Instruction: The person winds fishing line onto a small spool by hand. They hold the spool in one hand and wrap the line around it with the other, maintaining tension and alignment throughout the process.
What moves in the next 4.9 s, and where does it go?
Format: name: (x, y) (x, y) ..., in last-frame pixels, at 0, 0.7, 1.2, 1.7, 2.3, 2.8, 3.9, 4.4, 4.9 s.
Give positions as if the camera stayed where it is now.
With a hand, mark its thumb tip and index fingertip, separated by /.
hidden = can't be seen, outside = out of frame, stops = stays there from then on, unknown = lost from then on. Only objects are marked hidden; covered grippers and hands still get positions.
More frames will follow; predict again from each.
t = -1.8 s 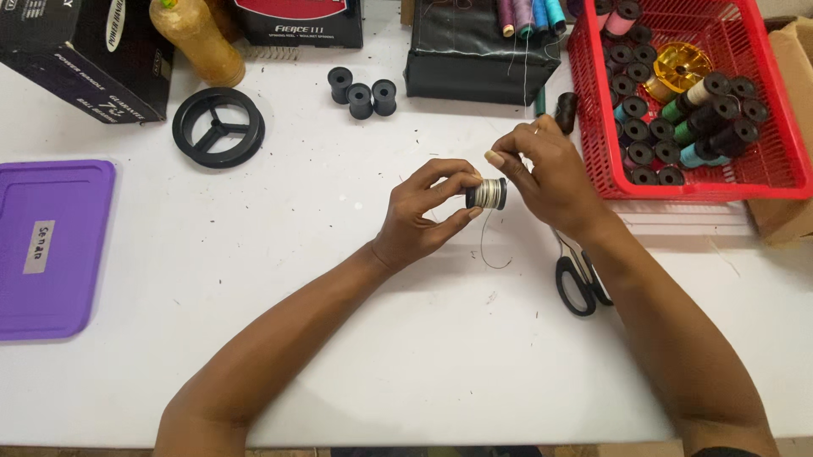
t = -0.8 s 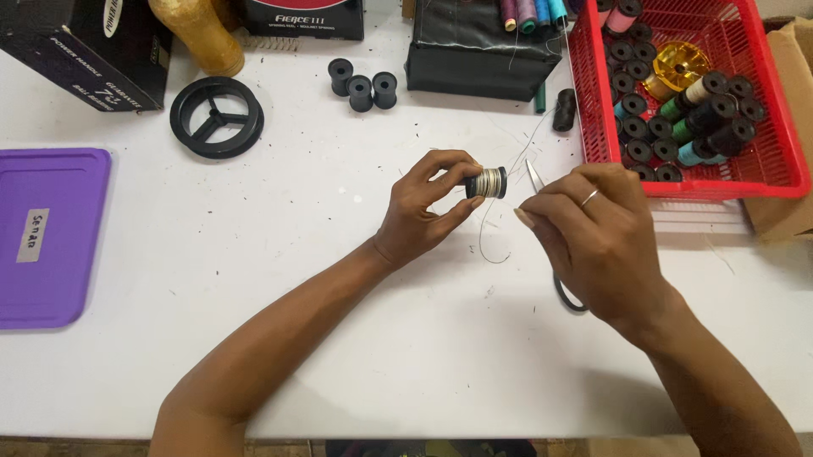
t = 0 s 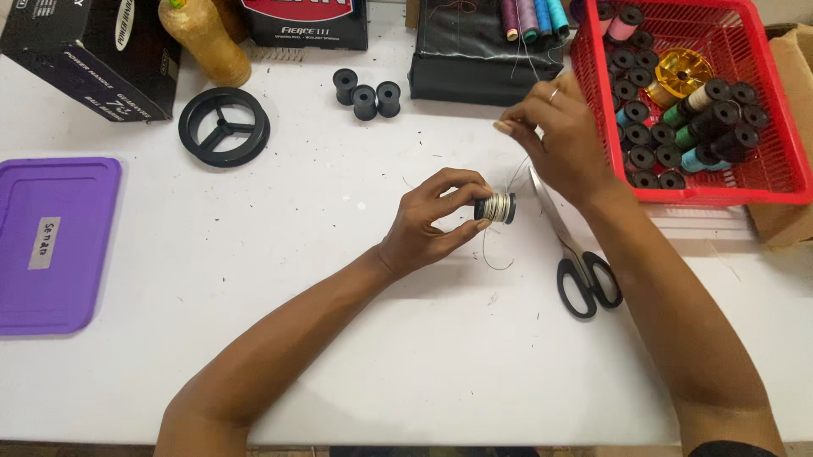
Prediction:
small black spool wound with cream line: (495, 207) (487, 193) (494, 204) (498, 208) (489, 196) (497, 206) (493, 199) (498, 212) (497, 211)
thin strand of fishing line: (503, 142) (495, 242) (531, 184) (502, 151) (493, 236) (523, 182) (500, 243) (526, 179) (497, 171)
left hand: (487, 217)/(489, 197) (481, 208)/(482, 179) (486, 214)/(486, 194) (487, 218)/(490, 197) (482, 210)/(485, 182) (488, 218)/(489, 197) (485, 211)/(489, 184) (490, 221)/(492, 202) (489, 225)/(494, 196)
right hand: (495, 123)/(505, 119) (505, 257)/(503, 253) (537, 177)/(555, 175) (497, 132)/(508, 134) (502, 246)/(500, 244) (524, 170)/(545, 176) (508, 251)/(507, 246) (528, 165)/(549, 169) (495, 157)/(501, 156)

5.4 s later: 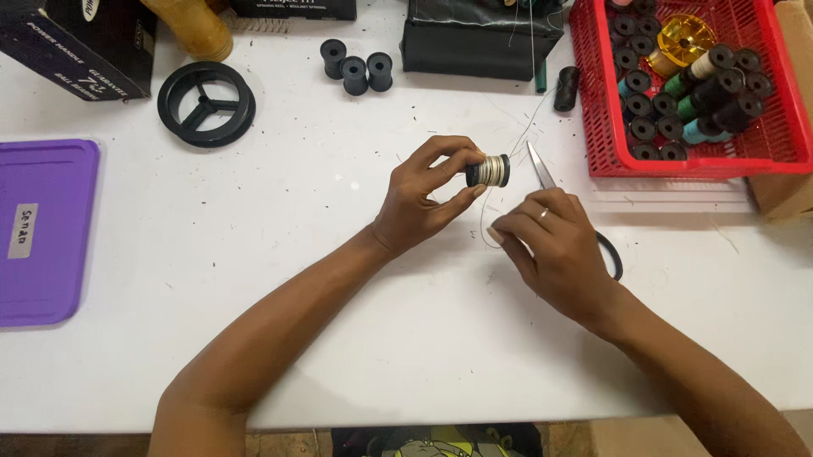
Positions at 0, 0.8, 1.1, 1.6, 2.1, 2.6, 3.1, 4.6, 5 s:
thin strand of fishing line: (492, 220) (523, 121) (500, 119) (487, 193) (518, 212) (514, 127) (512, 148) (495, 157) (491, 212)
left hand: (480, 184)/(485, 155) (487, 193)/(487, 172) (483, 191)/(484, 171) (480, 183)/(482, 152) (487, 190)/(487, 170) (487, 195)/(489, 174) (481, 185)/(483, 155) (485, 194)/(486, 161) (482, 186)/(483, 155)
right hand: (499, 228)/(497, 228) (529, 73)/(555, 85) (495, 96)/(507, 96) (487, 196)/(489, 199) (526, 210)/(538, 214) (509, 103)/(528, 102) (494, 184)/(491, 184) (494, 160)/(495, 159) (496, 222)/(496, 219)

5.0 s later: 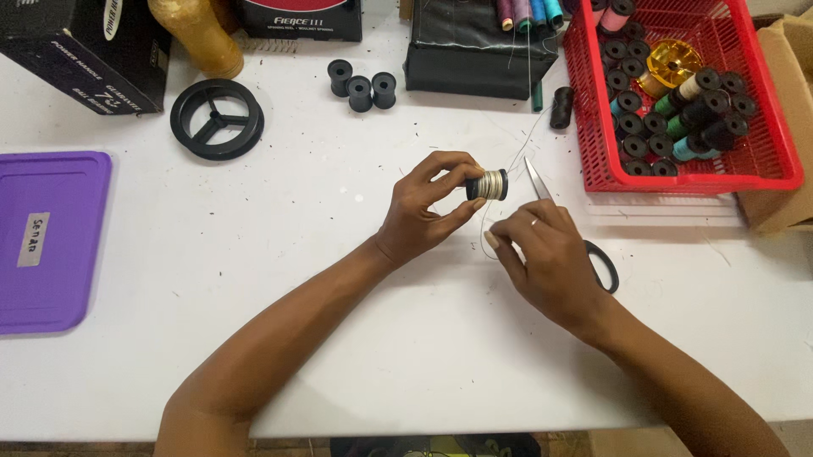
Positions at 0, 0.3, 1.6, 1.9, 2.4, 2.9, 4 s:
thin strand of fishing line: (490, 225) (514, 199) (503, 219) (511, 172) (489, 161) (490, 218) (511, 163)
right hand: (495, 234)/(495, 232) (522, 194)/(526, 198) (513, 222)/(516, 223) (505, 163)/(533, 164) (486, 151)/(492, 154) (495, 226)/(496, 225) (496, 197)/(495, 198)

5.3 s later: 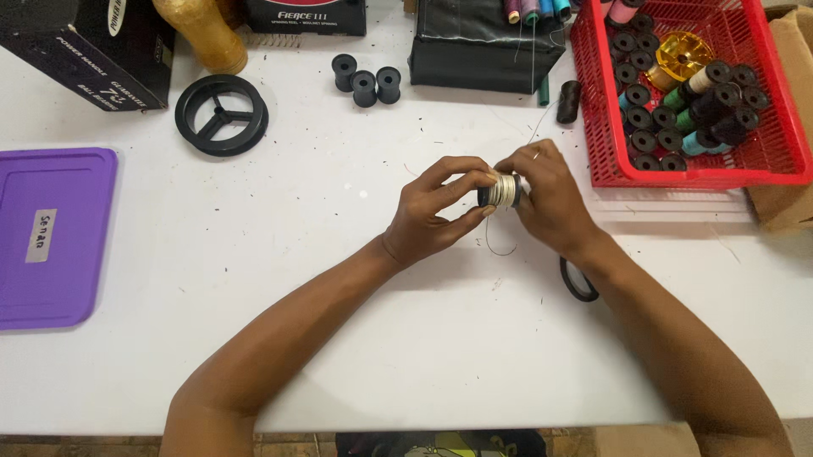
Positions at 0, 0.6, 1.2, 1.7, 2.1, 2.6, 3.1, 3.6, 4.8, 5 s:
small black spool wound with cream line: (499, 190) (497, 184) (505, 199) (490, 170) (505, 190) (504, 196) (515, 201) (499, 172) (511, 197) (495, 173)
thin strand of fishing line: (499, 170) (522, 212) (515, 134) (487, 203) (522, 188) (511, 171) (523, 168) (510, 139) (502, 171) (515, 149)
left hand: (489, 206)/(495, 177) (489, 197)/(489, 176) (494, 207)/(498, 192) (482, 186)/(485, 159) (496, 203)/(502, 184) (505, 224)/(502, 170) (505, 217)/(509, 177) (491, 192)/(486, 157) (498, 209)/(504, 193) (484, 186)/(490, 167)
right hand: (504, 176)/(498, 175) (528, 214)/(539, 220) (514, 115)/(524, 118) (490, 211)/(489, 211) (525, 188)/(527, 190) (523, 166)/(522, 170) (531, 149)/(534, 159) (500, 180)/(486, 180) (503, 166)/(500, 168) (502, 180)/(496, 185)

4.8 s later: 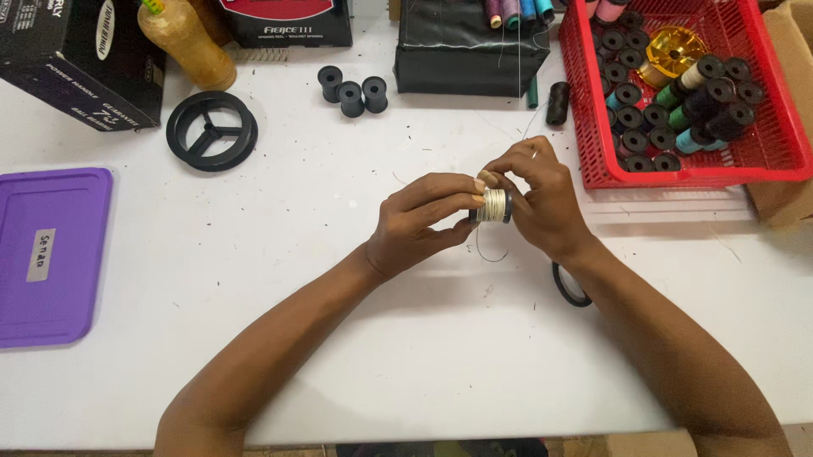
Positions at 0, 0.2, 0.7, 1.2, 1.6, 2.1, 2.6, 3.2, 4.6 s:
small black spool wound with cream line: (492, 206) (475, 182) (478, 191) (497, 210) (490, 200) (499, 202) (473, 172) (494, 207) (471, 176)
thin strand of fishing line: (486, 178) (500, 155) (495, 196) (495, 175) (494, 180) (495, 166) (474, 212) (496, 178) (485, 142)
left hand: (480, 217)/(483, 202) (465, 195)/(467, 177) (467, 200)/(473, 189) (480, 217)/(496, 213) (487, 218)/(485, 178) (487, 217)/(492, 175) (456, 190)/(462, 155) (476, 217)/(493, 204) (463, 195)/(455, 157)
right hand: (488, 172)/(484, 175) (488, 186)/(482, 192) (494, 195)/(499, 198) (494, 171)/(497, 179) (493, 175)/(499, 177) (485, 178)/(479, 182) (476, 217)/(480, 215) (500, 172)/(501, 176) (471, 193)/(452, 192)

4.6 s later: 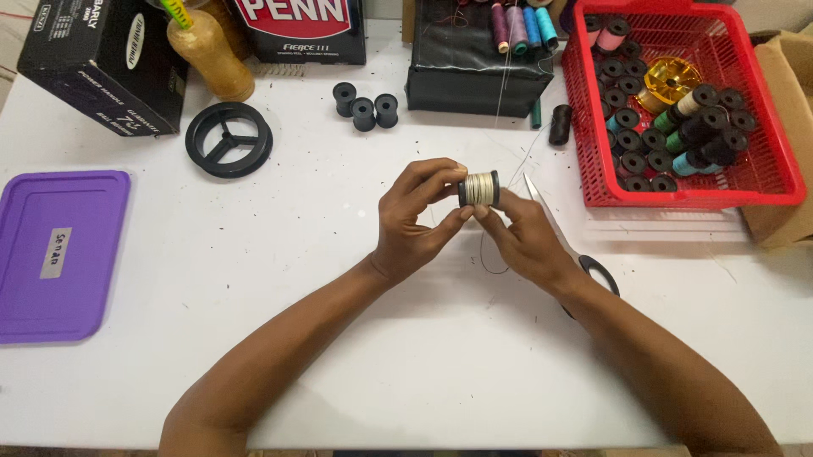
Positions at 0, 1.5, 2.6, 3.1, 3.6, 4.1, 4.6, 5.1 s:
small black spool wound with cream line: (479, 189) (468, 178) (496, 210) (512, 239) (471, 179) (468, 176) (485, 204) (471, 185)
thin strand of fishing line: (492, 157) (470, 222) (501, 193) (502, 198) (473, 218) (492, 231) (495, 148) (473, 207)
left hand: (471, 207)/(464, 171) (459, 192)/(461, 169) (491, 224)/(488, 188) (502, 252)/(504, 214) (463, 194)/(455, 164) (463, 188)/(456, 161) (475, 214)/(476, 190) (463, 195)/(459, 165)
right hand: (477, 205)/(459, 204) (476, 228)/(473, 224) (505, 190)/(505, 194) (500, 177)/(501, 183) (469, 224)/(466, 232) (498, 237)/(500, 240) (496, 127)/(511, 138) (474, 209)/(473, 212)

